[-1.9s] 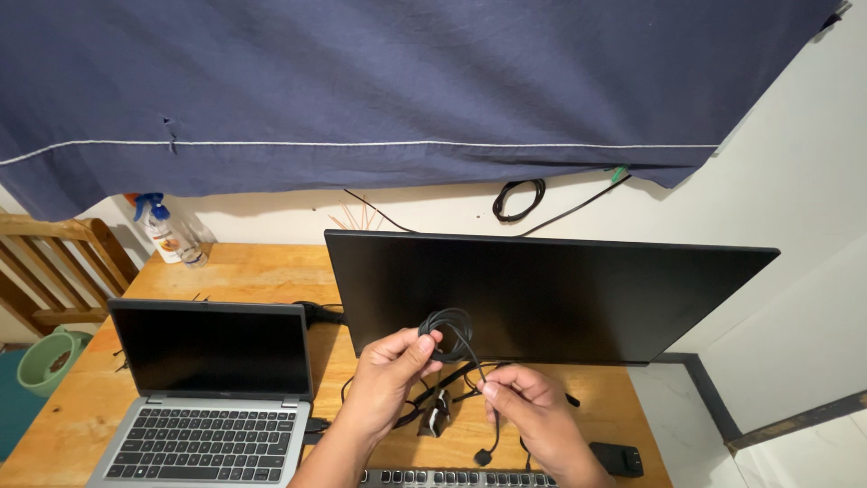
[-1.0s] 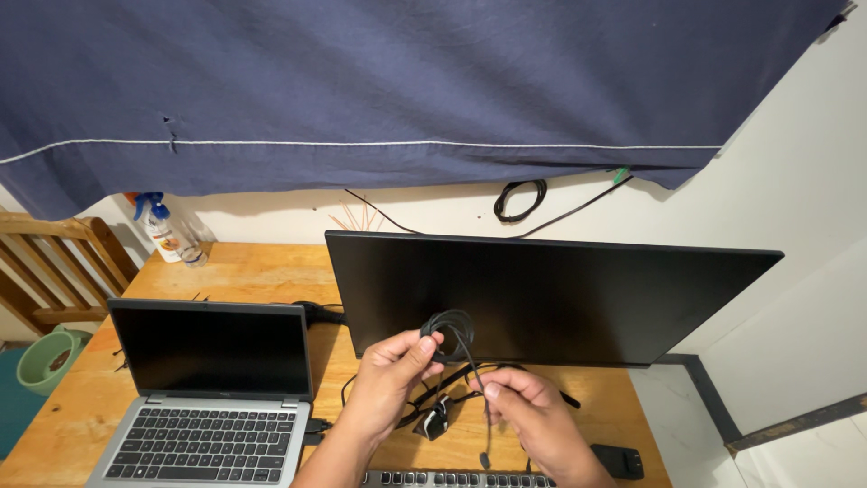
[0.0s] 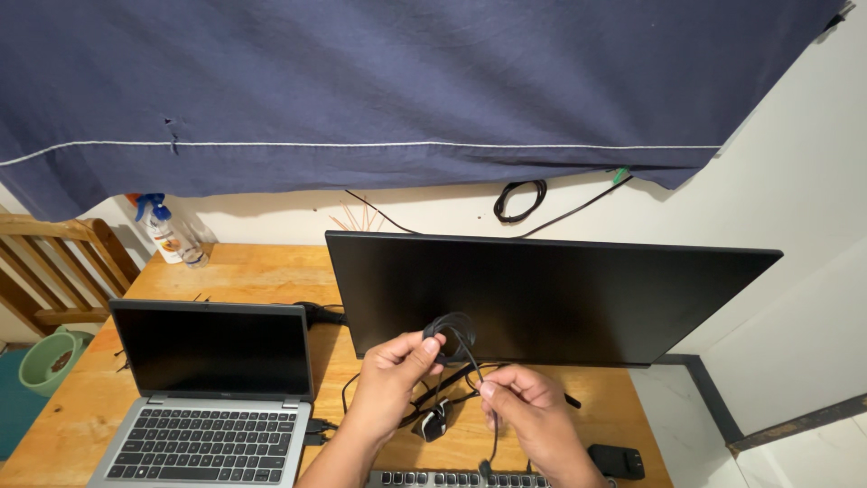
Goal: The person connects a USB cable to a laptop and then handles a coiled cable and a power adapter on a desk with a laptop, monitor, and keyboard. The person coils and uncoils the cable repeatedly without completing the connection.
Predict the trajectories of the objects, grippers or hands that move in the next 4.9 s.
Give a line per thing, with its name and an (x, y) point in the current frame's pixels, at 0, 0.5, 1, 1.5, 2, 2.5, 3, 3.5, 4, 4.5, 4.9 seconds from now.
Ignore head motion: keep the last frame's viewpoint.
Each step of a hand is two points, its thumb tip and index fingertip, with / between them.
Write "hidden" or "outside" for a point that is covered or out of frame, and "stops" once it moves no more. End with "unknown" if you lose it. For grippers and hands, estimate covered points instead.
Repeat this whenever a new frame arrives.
coiled black USB cable with attached mouse: (451, 338) (456, 345) (458, 351) (462, 356) (467, 362) (471, 369) (474, 380) (476, 383) (476, 386) (473, 380) (472, 380)
left hand: (434, 343)/(444, 341) (441, 350)/(452, 349) (446, 355)/(457, 353) (450, 360)/(462, 355) (451, 363)/(465, 359) (453, 366)/(466, 366) (456, 375)/(468, 383) (454, 375)/(468, 383) (454, 376)/(468, 380) (448, 370)/(461, 377) (447, 370)/(460, 376)
right hand: (486, 385)/(479, 391) (482, 380)/(474, 385) (479, 375)/(478, 356) (476, 371)/(468, 354) (476, 375)/(465, 367) (505, 347)/(478, 359) (491, 348)/(478, 357) (487, 338)/(479, 352) (495, 326)/(487, 339) (499, 352)/(474, 352) (492, 369)/(473, 366)

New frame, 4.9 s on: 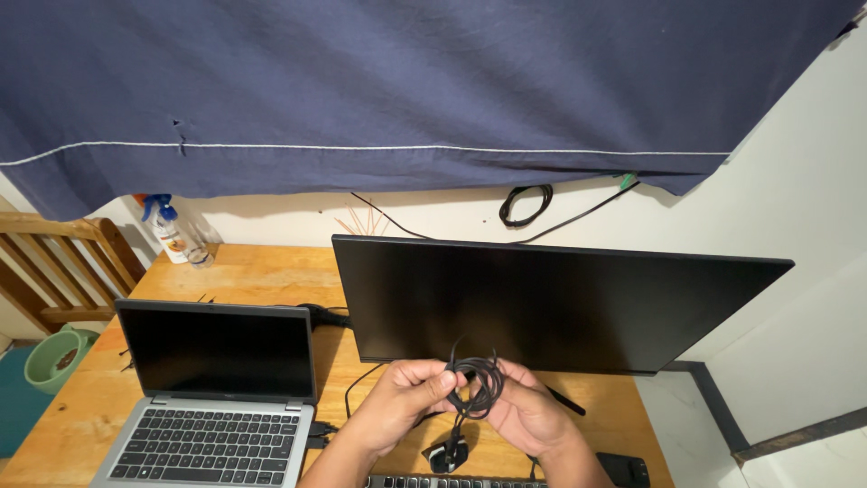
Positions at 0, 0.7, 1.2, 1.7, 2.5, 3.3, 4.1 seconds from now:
right hand: (496, 376)/(477, 373) (501, 359)/(493, 360) (492, 383)/(476, 384) (488, 378)/(479, 369) (477, 379)/(466, 381) (488, 373)/(481, 368) (533, 333)/(521, 341)

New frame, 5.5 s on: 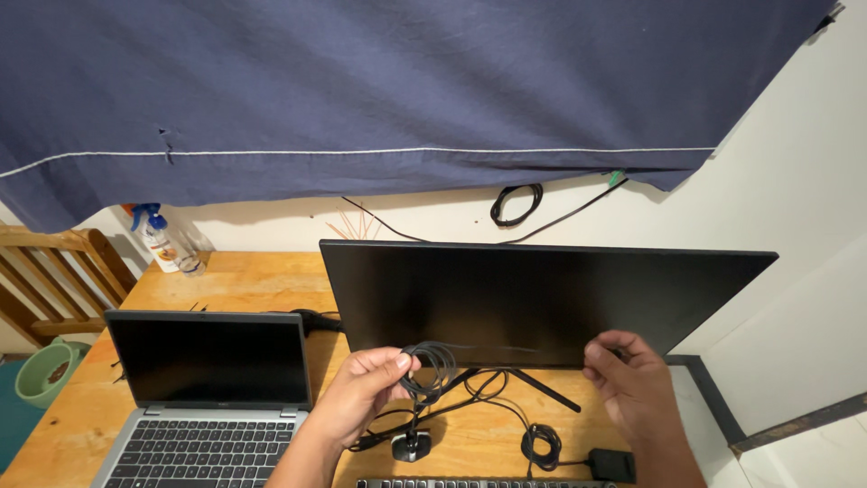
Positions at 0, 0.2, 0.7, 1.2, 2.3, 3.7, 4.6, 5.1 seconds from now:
coiled black USB cable with attached mouse: (427, 370) (424, 371) (417, 359) (413, 352) (419, 349) (434, 357) (443, 362) (442, 360)
left hand: (402, 358)/(415, 366) (400, 358)/(412, 365) (391, 350)/(405, 355) (388, 346)/(402, 350) (394, 344)/(408, 346) (414, 352)/(425, 352) (425, 357)/(435, 357) (425, 357)/(436, 362)
right hand: (597, 348)/(603, 337) (593, 347)/(607, 342) (610, 339)/(602, 331) (625, 342)/(617, 329) (637, 336)/(631, 335) (674, 342)/(657, 339) (675, 338)/(660, 338) (680, 336)/(662, 339)

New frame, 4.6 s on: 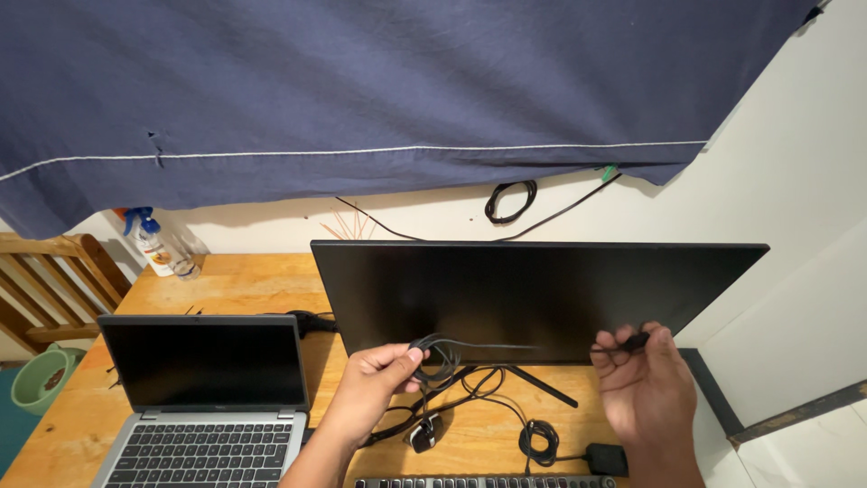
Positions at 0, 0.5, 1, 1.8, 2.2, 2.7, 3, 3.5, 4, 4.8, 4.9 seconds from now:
left hand: (416, 355)/(427, 354) (417, 354)/(428, 359) (423, 354)/(432, 359) (419, 358)/(423, 370) (424, 358)/(428, 369) (423, 359)/(426, 366) (426, 362)/(427, 366) (427, 358)/(430, 351) (435, 366)/(432, 360) (438, 366)/(443, 368) (437, 367)/(443, 366)
right hand: (664, 331)/(649, 332) (668, 329)/(650, 333) (656, 334)/(642, 335) (528, 383)/(521, 371) (487, 417)/(478, 419) (498, 373)/(494, 370) (494, 365)/(494, 367) (483, 370)/(488, 372) (475, 376)/(480, 377) (441, 374)/(450, 373) (442, 375)/(455, 371)

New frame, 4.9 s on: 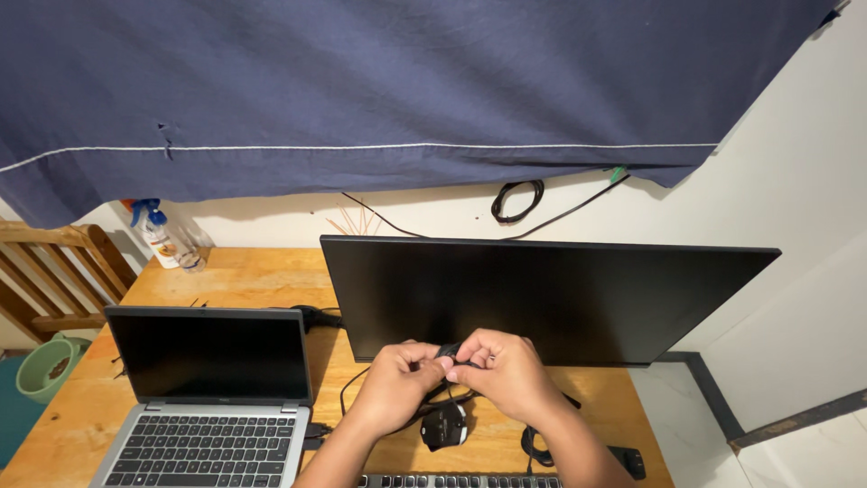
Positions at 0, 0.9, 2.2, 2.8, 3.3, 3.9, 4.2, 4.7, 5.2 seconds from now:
coiled black USB cable with attached mouse: (448, 358) (450, 357) (437, 339) (437, 341) (437, 342) (440, 341) (444, 342) stops
left hand: (447, 364)/(452, 363) (447, 357)/(453, 361) (421, 341)/(432, 347) (422, 343)/(432, 346) (422, 343)/(432, 346) (424, 341)/(434, 345) (429, 345)/(440, 347) (433, 347)/(444, 352) (436, 346)/(447, 356)
right hand: (452, 372)/(465, 368) (462, 365)/(463, 358) (485, 394)/(473, 396) (512, 382)/(496, 378) (495, 389)/(490, 382) (487, 374)/(481, 356) (469, 354)/(464, 333) (466, 342)/(469, 329) (465, 345)/(467, 330)

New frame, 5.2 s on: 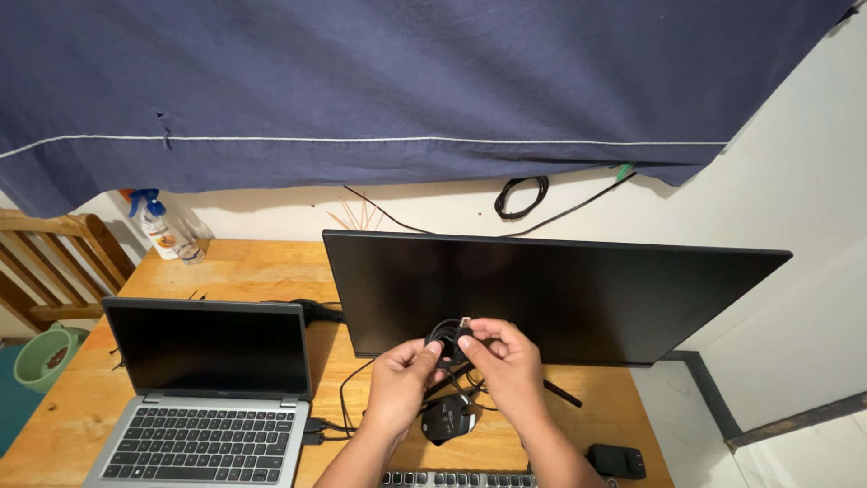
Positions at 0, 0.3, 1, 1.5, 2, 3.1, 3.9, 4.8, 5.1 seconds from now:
coiled black USB cable with attached mouse: (448, 342) (449, 343) (446, 347) (446, 346) (435, 337) (388, 321) (357, 325) stops
left hand: (438, 343)/(448, 354) (439, 345)/(450, 351) (438, 347)/(447, 356) (436, 343)/(447, 355) (420, 339)/(429, 344) (370, 328)/(380, 325) (336, 332)/(348, 329) stops
right hand: (466, 342)/(469, 327) (456, 346)/(458, 332) (453, 354)/(452, 344) (454, 359)/(456, 347) (504, 366)/(505, 365) (594, 373)/(594, 383) (644, 346)/(648, 335) (646, 346)/(653, 345) (652, 345)/(655, 346)

